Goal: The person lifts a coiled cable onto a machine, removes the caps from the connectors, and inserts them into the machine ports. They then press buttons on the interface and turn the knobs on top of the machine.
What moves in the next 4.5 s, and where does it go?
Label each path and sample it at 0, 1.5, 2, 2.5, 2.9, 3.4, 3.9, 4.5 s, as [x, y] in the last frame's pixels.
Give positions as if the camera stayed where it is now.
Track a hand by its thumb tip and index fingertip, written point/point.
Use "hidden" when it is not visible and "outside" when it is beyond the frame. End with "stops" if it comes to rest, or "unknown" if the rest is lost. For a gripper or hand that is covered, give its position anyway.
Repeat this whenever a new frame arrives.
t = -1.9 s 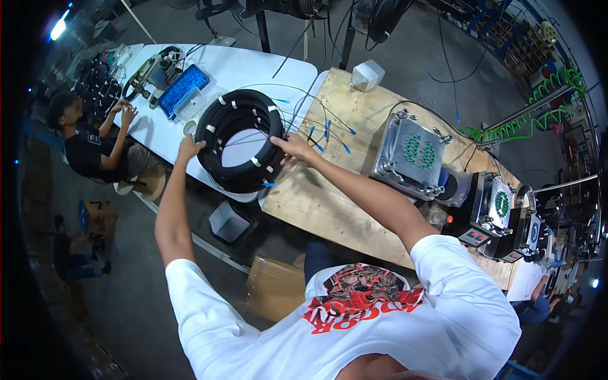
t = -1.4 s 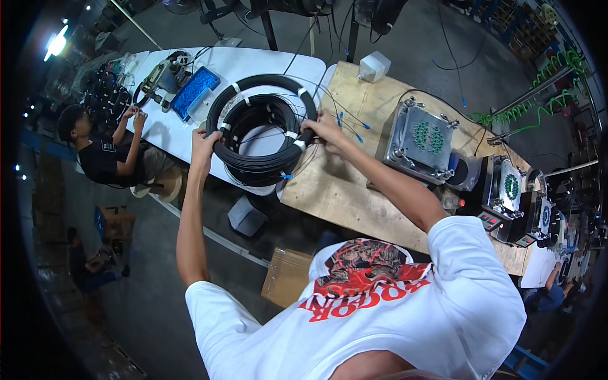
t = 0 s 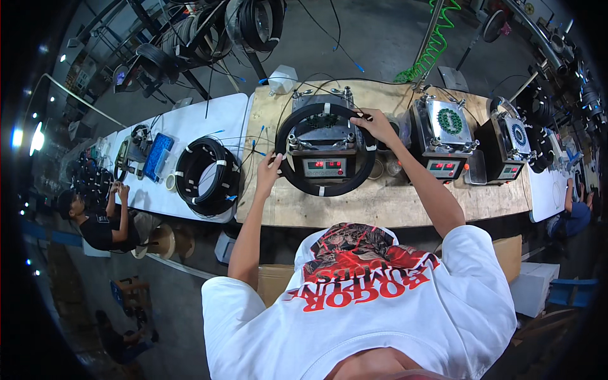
blue cable connector: hidden [360, 37] [346, 107] [333, 157] [334, 174] [333, 182] [329, 185] [325, 188]
blue cable connector: hidden hidden [412, 131] [344, 159] [347, 176] [346, 181] [334, 185] [329, 191]
left hand: [280, 155]/[277, 150] [274, 64]/[274, 55] [302, 135]/[316, 123] [319, 175]/[326, 169] [333, 185]/[333, 169] [331, 186]/[333, 173] [325, 187]/[331, 175] [323, 189]/[325, 181]
right hand: [353, 120]/[354, 110] [366, 38]/[364, 28] [379, 134]/[381, 91] [337, 167]/[329, 153] [338, 177]/[332, 164] [337, 187]/[335, 180] [336, 195]/[336, 183] [335, 195]/[337, 192]

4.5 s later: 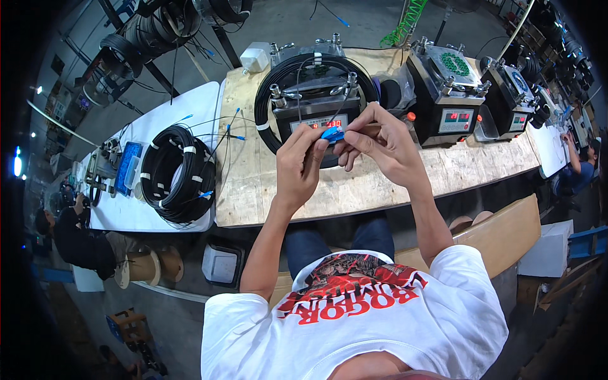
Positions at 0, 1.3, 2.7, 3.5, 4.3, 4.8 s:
blue cable connector: [331, 133] [331, 141] [304, 140] [302, 145] [297, 154] [312, 158]
blue cable connector: [337, 138] [335, 150] [308, 146] [308, 152] [302, 158] [317, 162]
left hand: [325, 139]/[327, 129] [327, 147]/[332, 145] [304, 148]/[309, 146] [299, 150]/[307, 149] [300, 157]/[304, 156] [322, 158]/[316, 162]
right hand: [350, 135]/[351, 133] [344, 150]/[352, 150] [357, 134]/[360, 129] [365, 135]/[358, 127] [490, 138]/[490, 136] [482, 128]/[481, 124]

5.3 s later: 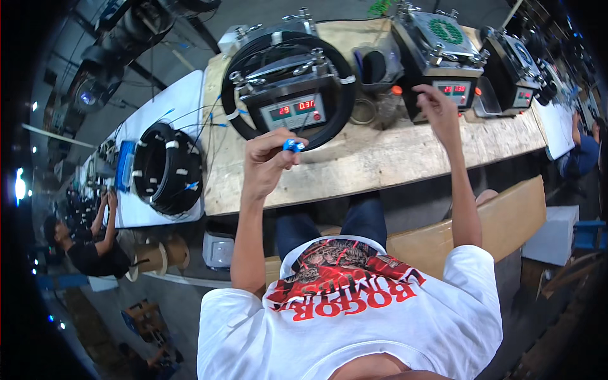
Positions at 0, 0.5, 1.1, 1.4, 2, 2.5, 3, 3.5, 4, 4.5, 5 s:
blue cable connector: [289, 144] [269, 158] [277, 155] [290, 137] [304, 118] [309, 109] [310, 115] [306, 118] [310, 122] [309, 131] [305, 121]
blue cable connector: [298, 147] [275, 161] [288, 157] [301, 136] [300, 130] [302, 127] [301, 133] [301, 132] [307, 139] [308, 153] [300, 167]
left hand: [290, 155]/[301, 143] [269, 167]/[281, 148] [276, 166]/[288, 148] [294, 145]/[300, 129] [296, 138]/[299, 128] [292, 133]/[296, 121] [289, 139]/[282, 126] [288, 128]/[289, 115] [295, 134]/[293, 122] [296, 143]/[293, 133] [296, 132]/[294, 123]
right hand: [421, 97]/[417, 89] [275, 177]/[268, 154] [279, 171]/[276, 151] [290, 146]/[297, 133] [305, 119]/[309, 110] [308, 112]/[310, 102] [307, 119]/[310, 105] [307, 127]/[307, 111] [314, 126]/[316, 114] [309, 141]/[316, 130] [304, 129]/[312, 119]

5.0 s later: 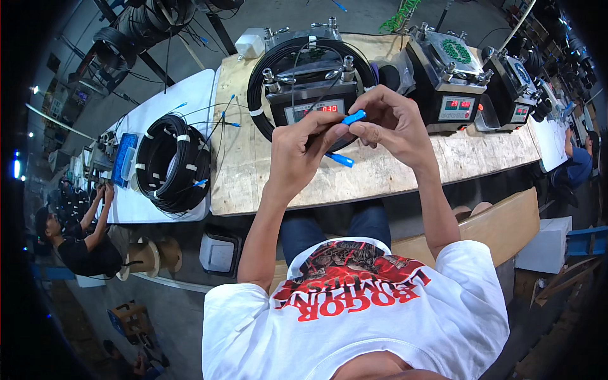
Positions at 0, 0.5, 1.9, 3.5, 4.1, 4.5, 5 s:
blue cable connector: [353, 118] [310, 123] [340, 125] [321, 93] [291, 86] [276, 87] [296, 42]
blue cable connector: [342, 161] [311, 165] [326, 170] [319, 149] [342, 109] [368, 64] [376, 49]
left hand: [342, 127]/[339, 119] [303, 131]/[306, 136] [331, 130]/[325, 137] [311, 105]/[314, 111] [292, 91]/[297, 89] [272, 87]/[283, 77] [303, 56]/[305, 46]
right hand: [355, 123]/[360, 116] [485, 58]/[477, 56] [348, 131]/[341, 120] [324, 162]/[319, 141] [336, 121]/[338, 103] [358, 70]/[366, 59] [301, 51]/[298, 41]

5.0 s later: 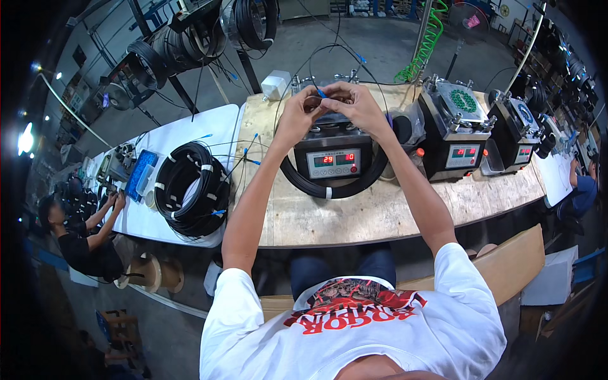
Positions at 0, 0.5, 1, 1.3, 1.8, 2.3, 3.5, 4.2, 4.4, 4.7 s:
blue cable connector: [321, 94] [317, 75] [315, 78] [314, 80] [312, 82] [313, 79] [315, 80] [316, 83] stops
blue cable connector: [392, 105] [397, 92] [401, 81] [383, 75] [358, 68] [335, 80] stops
left hand: [326, 106]/[328, 97] [322, 88]/[328, 72] [273, 60]/[278, 64] [265, 77]/[265, 77] [311, 76]/[316, 77] [312, 83]/[313, 77] [316, 86]/[317, 82] [319, 92]/[320, 86] [322, 96]/[327, 77] [323, 98]/[325, 80]
right hand: [325, 103]/[323, 93] [325, 84]/[323, 76] [390, 61]/[383, 48] [401, 60]/[397, 63] [344, 73]/[348, 77] [338, 86]/[337, 84] [333, 90]/[337, 85] [343, 76]/[343, 73] [333, 79]/[344, 71] [351, 71]/[359, 77]

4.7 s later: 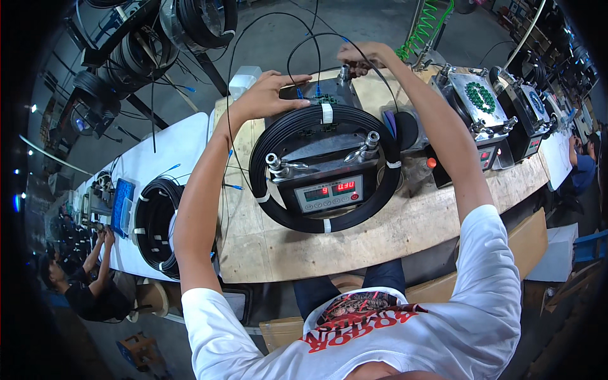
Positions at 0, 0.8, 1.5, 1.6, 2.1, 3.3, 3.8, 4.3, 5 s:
left hand: [306, 107]/[306, 79] [305, 105]/[308, 75] [288, 78]/[291, 72] [293, 77]/[295, 79] [260, 77]/[262, 81] [290, 164]/[279, 151] [284, 168]/[267, 167] [265, 170]/[255, 168] [256, 173]/[256, 169]
right hand: [338, 61]/[348, 68] [338, 59]/[339, 63] [398, 63]/[396, 55] [401, 87]/[397, 80] [370, 127]/[367, 117] [384, 137]/[381, 122] [374, 145]/[363, 129] [374, 145]/[362, 128] [352, 166]/[350, 146]

